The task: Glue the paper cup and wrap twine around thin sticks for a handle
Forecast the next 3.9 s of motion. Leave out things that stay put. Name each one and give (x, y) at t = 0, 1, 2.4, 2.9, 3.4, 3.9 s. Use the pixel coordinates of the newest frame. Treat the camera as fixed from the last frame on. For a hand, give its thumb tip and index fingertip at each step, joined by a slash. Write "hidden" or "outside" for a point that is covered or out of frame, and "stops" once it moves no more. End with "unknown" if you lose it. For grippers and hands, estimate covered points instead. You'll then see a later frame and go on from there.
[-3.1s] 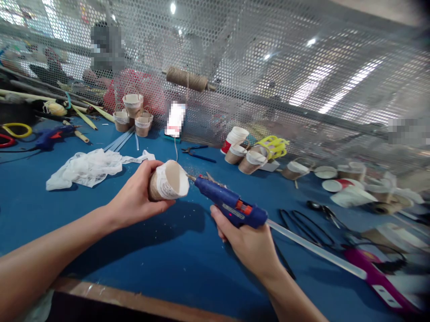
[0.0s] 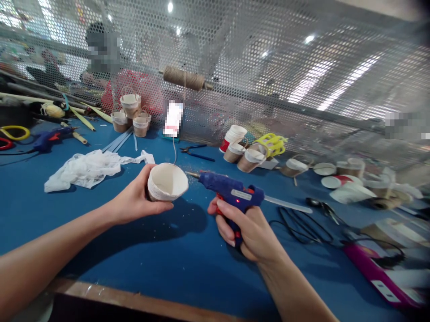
paper cup with burlap and lace trim: (167, 183) (170, 191) (169, 195) (168, 189) (171, 203) (170, 198)
blue hot glue gun: (230, 191) (226, 196) (232, 196) (227, 202) (238, 191) (238, 193)
left hand: (172, 202)/(167, 172) (171, 209)/(169, 178) (171, 218)/(175, 181) (171, 212)/(171, 173) (162, 218)/(181, 197) (159, 208)/(180, 191)
right hand: (217, 198)/(212, 210) (211, 204)/(212, 215) (216, 205)/(219, 218) (212, 214)/(217, 225) (223, 201)/(219, 212) (219, 202)/(218, 216)

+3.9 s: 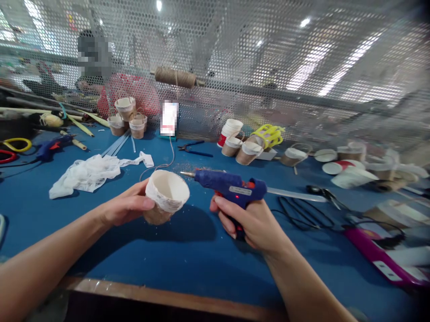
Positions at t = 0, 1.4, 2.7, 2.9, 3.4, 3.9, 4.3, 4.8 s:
blue hot glue gun: (231, 186) (228, 194) (214, 185) (214, 185) (217, 187) (216, 192) (227, 182) (223, 181)
left hand: (156, 205)/(176, 188) (160, 199)/(169, 175) (164, 220)/(176, 185) (166, 218)/(177, 187) (164, 213)/(174, 183) (169, 211)/(173, 184) (164, 210)/(171, 178) (163, 211)/(173, 180)
right hand: (213, 196)/(214, 209) (212, 200)/(223, 222) (209, 194)/(207, 209) (207, 195)/(206, 211) (205, 196)/(205, 212) (203, 202)/(207, 214) (216, 192)/(214, 206) (212, 192)/(210, 207)

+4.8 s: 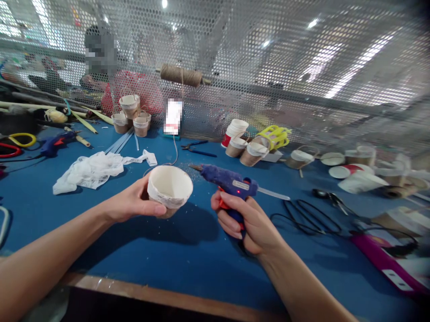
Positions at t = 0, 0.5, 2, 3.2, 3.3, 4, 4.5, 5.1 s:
blue hot glue gun: (230, 182) (227, 188) (226, 186) (238, 184) (236, 181) (225, 190) (225, 190) (231, 192)
left hand: (168, 210)/(178, 180) (169, 210)/(176, 180) (159, 213)/(179, 186) (167, 208)/(173, 175) (168, 207)/(172, 175) (171, 207)/(174, 171) (171, 208)/(172, 172) (170, 201)/(172, 172)
right hand: (218, 193)/(215, 208) (213, 198)/(211, 211) (214, 197)/(213, 212) (222, 193)/(221, 207) (222, 191)/(219, 205) (210, 200)/(209, 213) (210, 198)/(210, 212) (213, 201)/(211, 212)

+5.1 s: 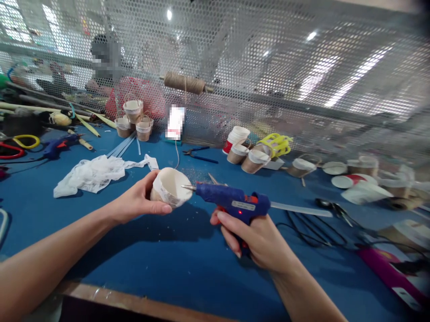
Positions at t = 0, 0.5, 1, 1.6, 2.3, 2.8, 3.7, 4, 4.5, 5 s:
paper cup with burlap and lace trim: (171, 189) (170, 204) (170, 189) (172, 195) (171, 191) (170, 182) (168, 182) (171, 188) (170, 186) (195, 166)
blue hot glue gun: (234, 201) (239, 199) (246, 191) (231, 201) (222, 204) (228, 196) (251, 179) (254, 174) (243, 174) (239, 174)
left hand: (172, 208)/(174, 178) (158, 198)/(181, 198) (171, 205)/(174, 178) (175, 215)/(175, 180) (174, 207)/(172, 175) (165, 195)/(170, 166) (174, 200)/(167, 175) (173, 205)/(171, 176) (175, 203)/(171, 177) (199, 178)/(192, 161)
right hand: (216, 210)/(213, 221) (221, 209)/(218, 220) (230, 201)/(227, 212) (214, 211)/(231, 233) (211, 217)/(216, 227) (214, 207)/(215, 217) (236, 191)/(234, 191) (240, 178)/(244, 180) (239, 175)/(239, 183) (244, 178)/(248, 179)

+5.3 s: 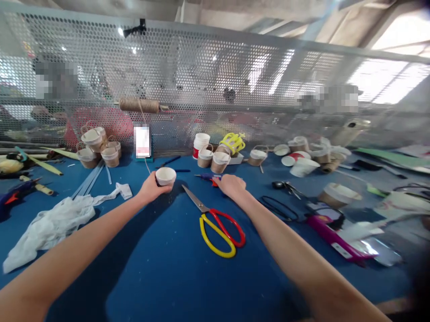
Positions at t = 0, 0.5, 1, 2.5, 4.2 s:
left hand: (172, 187)/(164, 174) (145, 217)/(146, 199) (145, 216)/(147, 201) (137, 198)/(138, 193) (156, 306)/(154, 240)
right hand: (214, 178)/(223, 183) (167, 159)/(167, 155) (164, 161)/(163, 158) (173, 127)/(174, 126) unknown

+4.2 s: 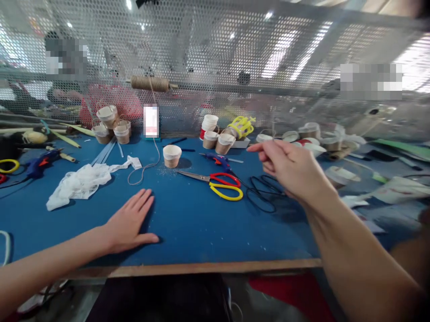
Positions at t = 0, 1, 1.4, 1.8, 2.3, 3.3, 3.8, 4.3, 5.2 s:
paper cup with burlap and lace trim: (172, 157) (172, 157) (172, 157) (172, 157) (173, 157) (166, 166) (168, 167) (168, 169) (159, 168)
thin sticks: hidden (215, 101) (184, 115) (162, 127) (150, 149) (159, 141) (163, 144) (172, 145) (154, 146)
left hand: (164, 239)/(162, 199) (183, 178)/(181, 175) (177, 181)/(180, 184) (159, 164)/(163, 168) (158, 165)/(158, 166) (169, 172)/(165, 169) (167, 171)/(164, 172) (165, 168)/(165, 175) (157, 170)/(154, 175)

